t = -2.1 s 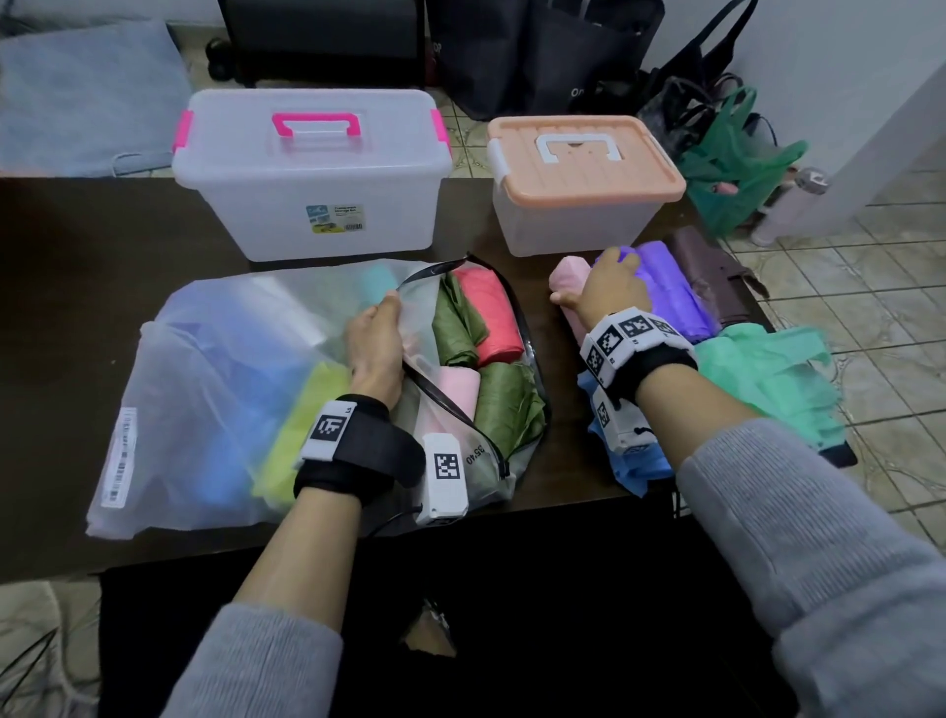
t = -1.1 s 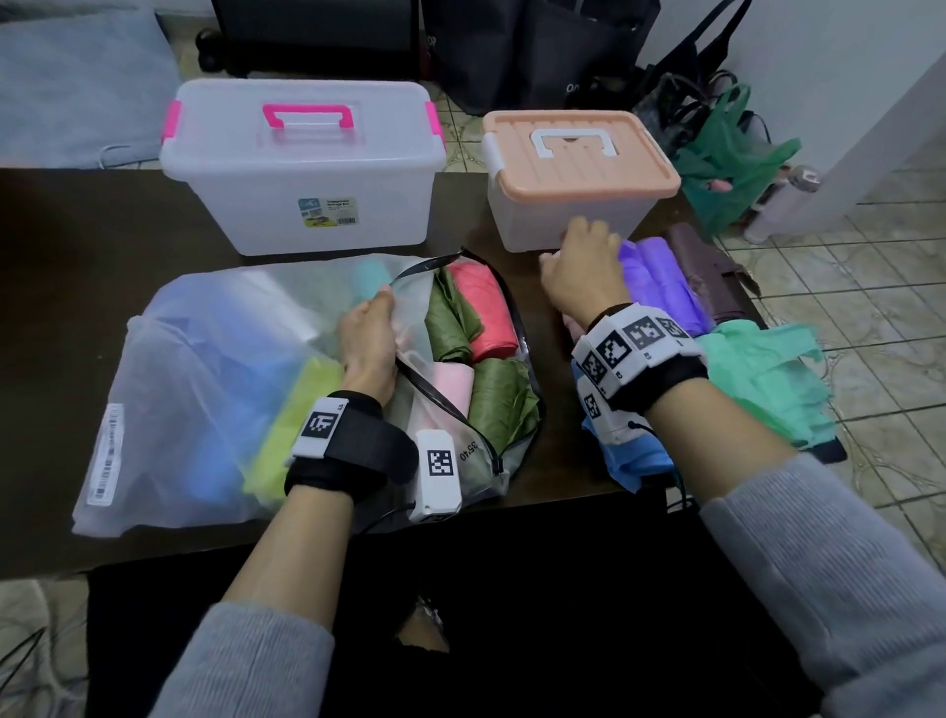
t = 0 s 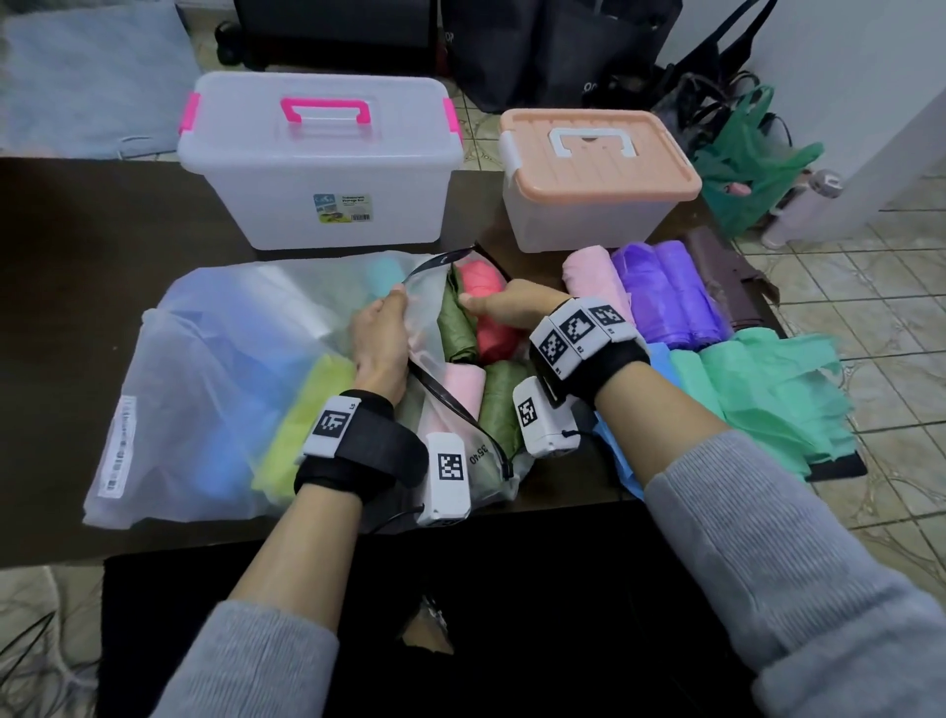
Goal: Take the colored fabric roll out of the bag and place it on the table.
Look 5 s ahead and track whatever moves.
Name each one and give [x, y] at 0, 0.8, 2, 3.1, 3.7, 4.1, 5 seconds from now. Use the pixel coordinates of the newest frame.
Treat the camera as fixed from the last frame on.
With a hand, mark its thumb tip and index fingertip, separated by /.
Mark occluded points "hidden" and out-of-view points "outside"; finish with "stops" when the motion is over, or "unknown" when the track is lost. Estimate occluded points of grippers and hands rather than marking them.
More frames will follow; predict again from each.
coral red fabric roll: [488, 308] [672, 252] [647, 282] stops
olive green fabric roll: [504, 404] [504, 404] [504, 404] [608, 381] [586, 387] hidden hidden
olive green fabric roll: [457, 318] [457, 318] [457, 318] [457, 318] [457, 318] [457, 318] [508, 319]
left hand: [399, 286]/[404, 309] [399, 288]/[404, 307] [394, 307]/[413, 322] [392, 314]/[405, 330] [392, 310]/[408, 325] [364, 273]/[385, 293] [363, 288]/[385, 302]
right hand: [462, 296]/[494, 307] [634, 253]/[663, 259] [548, 312]/[560, 327] [594, 359]/[645, 308] [573, 390]/[607, 341] [540, 311]/[566, 278] [525, 302]/[517, 317]

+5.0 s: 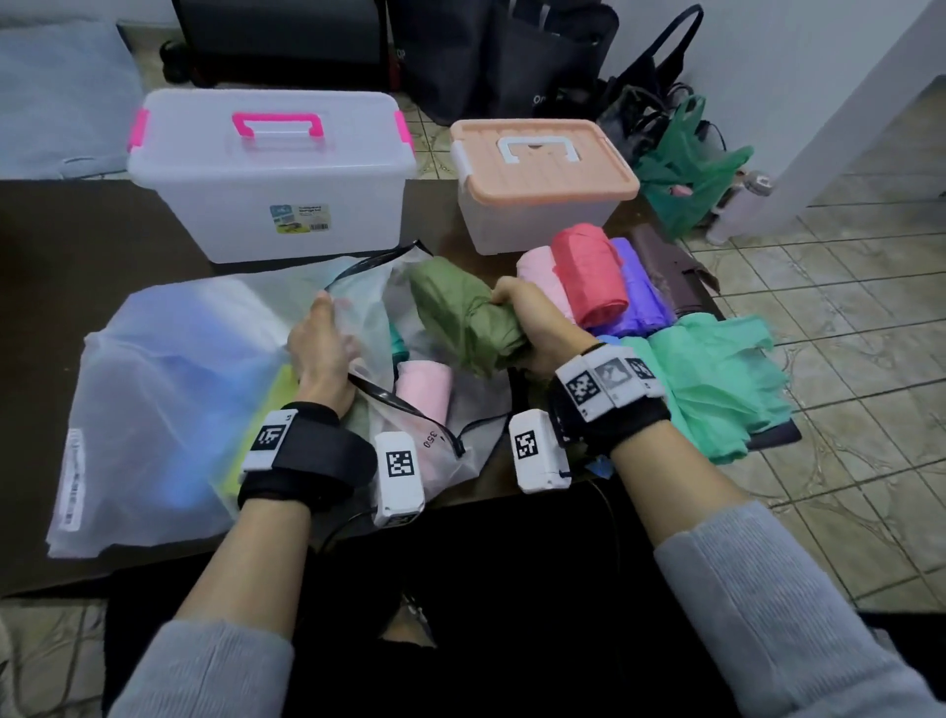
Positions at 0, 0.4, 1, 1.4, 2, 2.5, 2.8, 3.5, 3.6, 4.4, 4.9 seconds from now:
translucent zip bag with black trim: [273, 400] [277, 400] [279, 404] [275, 403] [274, 397] [274, 399] [280, 397] [291, 388] [288, 384] [277, 398] [276, 399]
olive green fabric roll: [466, 314] [648, 243] [637, 262] [626, 265] [634, 267] stops
pale pink fabric roll: [421, 404] [421, 404] [421, 404] [421, 404] [421, 398] [528, 340] [601, 336] [578, 365] stops
teal fabric roll: [395, 339] [395, 339] [395, 339] [395, 339] [395, 339] [395, 339] [395, 339] [395, 339] [395, 339] [363, 319] [413, 315]
left hand: [323, 293]/[346, 305] [325, 293]/[343, 306] [324, 294]/[343, 304] [323, 297]/[337, 300] [327, 300]/[343, 305] [327, 300]/[339, 305] [328, 301]/[340, 307] [295, 234]/[310, 265] [263, 231]/[281, 267] [245, 278]/[282, 320] [245, 276]/[277, 313]
right hand: [481, 297]/[474, 312] [635, 226]/[652, 238] [617, 246]/[648, 257] [636, 219]/[668, 217] [391, 392]/[407, 391] [500, 305]/[526, 290] [584, 320]/[627, 296] [549, 309]/[615, 298] [531, 280]/[588, 264] [348, 327]/[382, 332] [430, 303]/[415, 309]

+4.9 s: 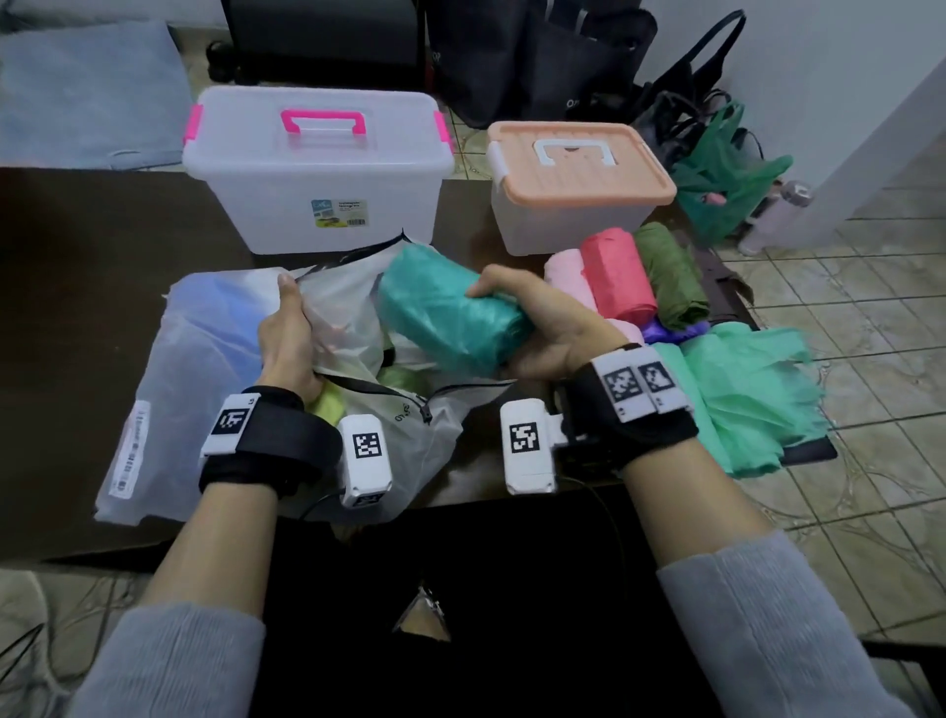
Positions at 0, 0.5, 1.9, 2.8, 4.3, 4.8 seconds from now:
translucent zip bag with black trim: [310, 388] [318, 380] [341, 387] [405, 333] [276, 340] [241, 308]
teal fabric roll: [451, 311] [725, 311] [671, 346] [685, 361] stops
dark blue fabric roll: [217, 311] [217, 311] [217, 311] [217, 311] [217, 311] [512, 338]
left hand: [288, 268]/[315, 305] [292, 271]/[303, 299] [211, 326]/[118, 340] [333, 118]/[354, 141] [23, 153]/[16, 175] [360, 240]/[322, 258]
right hand: [467, 300]/[450, 306] [688, 325]/[710, 319] [585, 332]/[609, 298] [584, 336]/[603, 308] [598, 353]/[611, 305] [552, 338]/[568, 288]

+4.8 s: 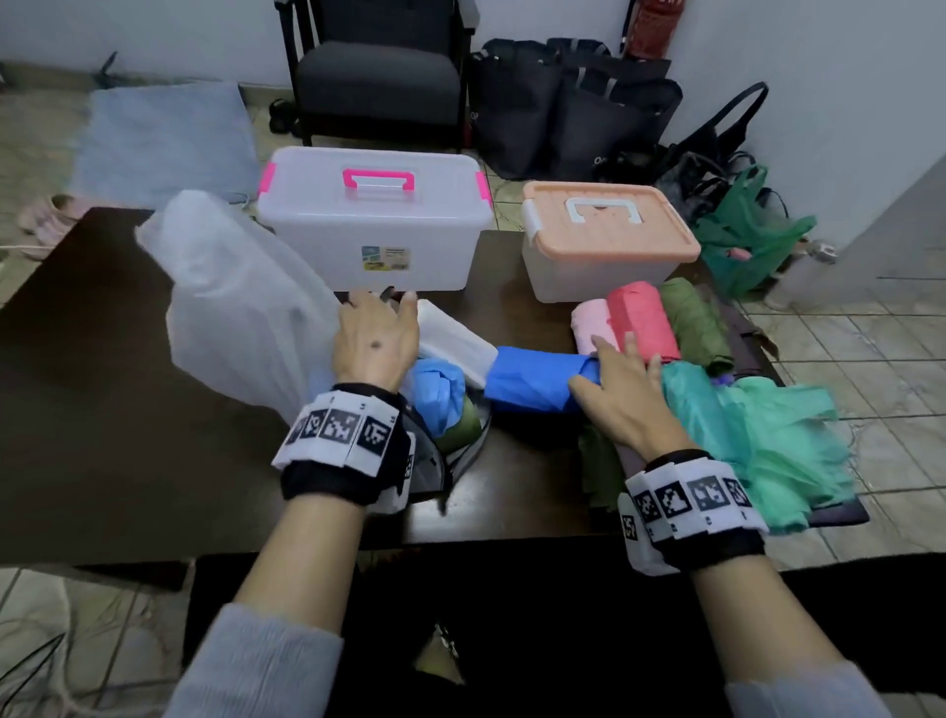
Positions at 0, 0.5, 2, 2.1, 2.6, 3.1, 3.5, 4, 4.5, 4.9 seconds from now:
translucent zip bag with black trim: [296, 340] [306, 343] [303, 347] [300, 348] [301, 348] [309, 356] [304, 374] [310, 366] stops
dark blue fabric roll: [540, 380] [511, 383] [762, 427] stops
white fabric roll: [454, 342] [454, 342] [454, 342] [454, 342] [454, 342] [432, 336] [483, 318] [783, 249] [725, 314] [731, 319]
left hand: [405, 284]/[369, 299] [383, 312]/[368, 319] [387, 319]/[372, 326] [386, 320]/[373, 326] [374, 320]/[369, 327] [386, 324]/[388, 350] [313, 325]/[311, 336] [361, 326]/[355, 338] [372, 327]/[363, 338] [370, 326]/[364, 339]
right hand: [578, 382]/[594, 336] [528, 408]/[516, 347] [744, 414]/[762, 415] [740, 414]/[758, 422] [586, 330]/[590, 294] [448, 380]/[455, 336] [487, 352]/[498, 329] [753, 287]/[801, 273] [707, 305]/[736, 318] [721, 278]/[744, 302]

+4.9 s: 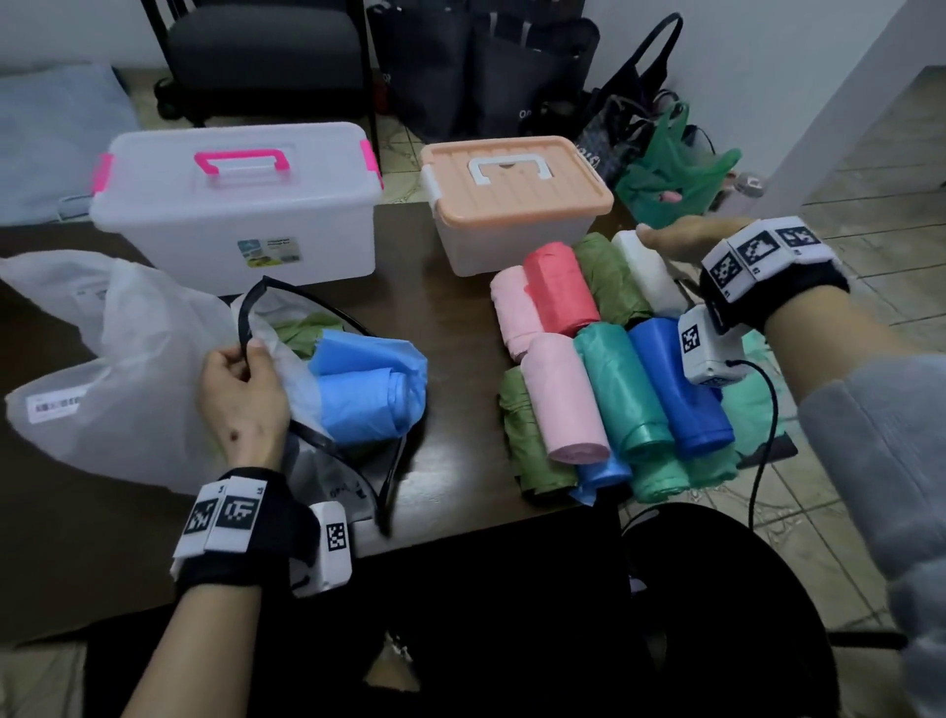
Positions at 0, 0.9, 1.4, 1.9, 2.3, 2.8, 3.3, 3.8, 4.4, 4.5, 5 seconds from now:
translucent zip bag with black trim: [192, 388] [199, 401] [207, 407] [213, 410] [200, 414] [206, 428] [236, 426] [249, 426] [247, 426] [245, 425] [256, 428]
light blue fabric roll: [367, 386] [320, 417] [460, 300] [463, 301] [458, 323] stops
lime yellow fabric roll: hidden [274, 403] [274, 403] [274, 403] [244, 422] [215, 434] [215, 434] [215, 434] [215, 434] [222, 441] [261, 457]
olive green fabric roll: [354, 433] [354, 433] [354, 433] [354, 433] [354, 433] [306, 453] [329, 350] [493, 249] [500, 290] stops
left hand: [250, 333]/[253, 347] [205, 360]/[216, 373] [196, 375]/[210, 385] [196, 375]/[209, 386] [189, 381]/[202, 392] [169, 379]/[175, 397] [194, 376]/[196, 394] [202, 381]/[202, 399] [206, 382]/[206, 402] [205, 382]/[206, 403] [214, 379]/[222, 407]
right hand: [634, 228]/[662, 250] [310, 470]/[323, 385] [450, 313]/[478, 262] [447, 320]/[472, 282] [339, 407]/[322, 394] [335, 475]/[297, 413] [346, 381]/[352, 369] [475, 277]/[529, 230] [380, 336]/[373, 282] [326, 427]/[293, 387] [313, 464]/[317, 403]

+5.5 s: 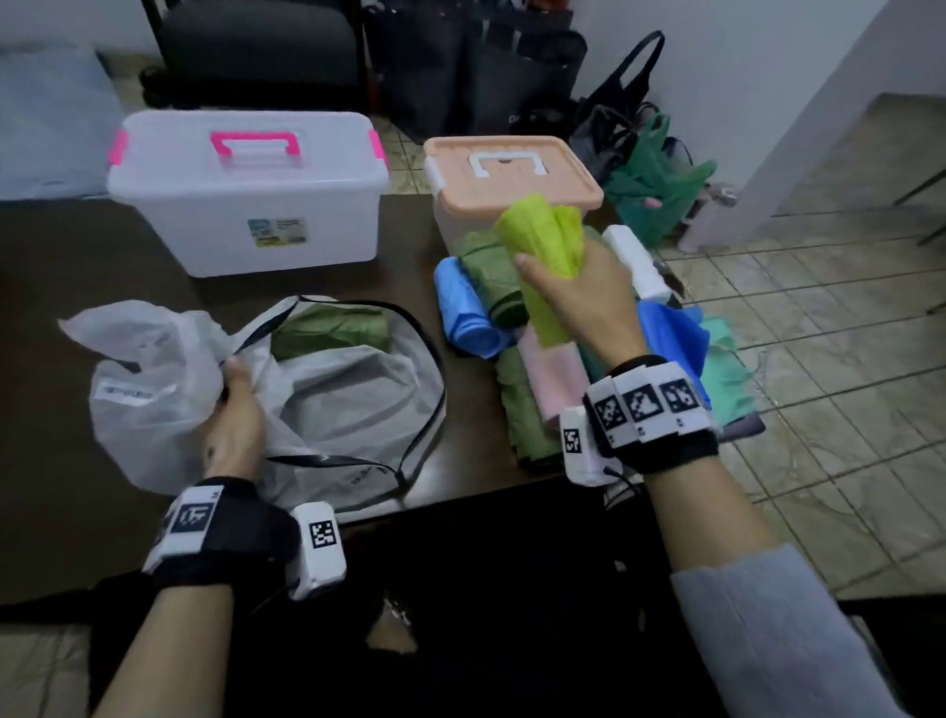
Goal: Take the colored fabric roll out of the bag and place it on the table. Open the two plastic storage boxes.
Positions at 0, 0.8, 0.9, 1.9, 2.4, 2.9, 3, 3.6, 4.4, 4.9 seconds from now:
translucent zip bag with black trim: [263, 400] [259, 400] [258, 399] [240, 414] [245, 423] [238, 403] [234, 400] [239, 402] [203, 387] [72, 370]
lime yellow fabric roll: [544, 264] [682, 329] [688, 338] [679, 345] [679, 345] [679, 345] [679, 345] [679, 345] [679, 345] hidden
olive green fabric roll: [330, 332] [330, 332] [330, 332] [297, 350] [316, 350] [470, 321] [480, 352] [473, 357] [471, 382] [471, 382]
left hand: [233, 355]/[226, 379] [233, 358]/[223, 379] [234, 358]/[227, 384] [207, 355]/[197, 379] [184, 355]/[200, 382] [182, 364]/[187, 375] [179, 364]/[184, 375] [182, 366]/[185, 381] [301, 497]/[259, 414] outside
right hand: [522, 253]/[543, 257] [685, 281]/[697, 321] [694, 281]/[703, 316] [306, 340]/[302, 323] [307, 376]/[325, 349] [446, 334]/[492, 330] [455, 366]/[500, 355] [428, 368]/[446, 318] [384, 383]/[361, 350] [197, 359]/[190, 352]

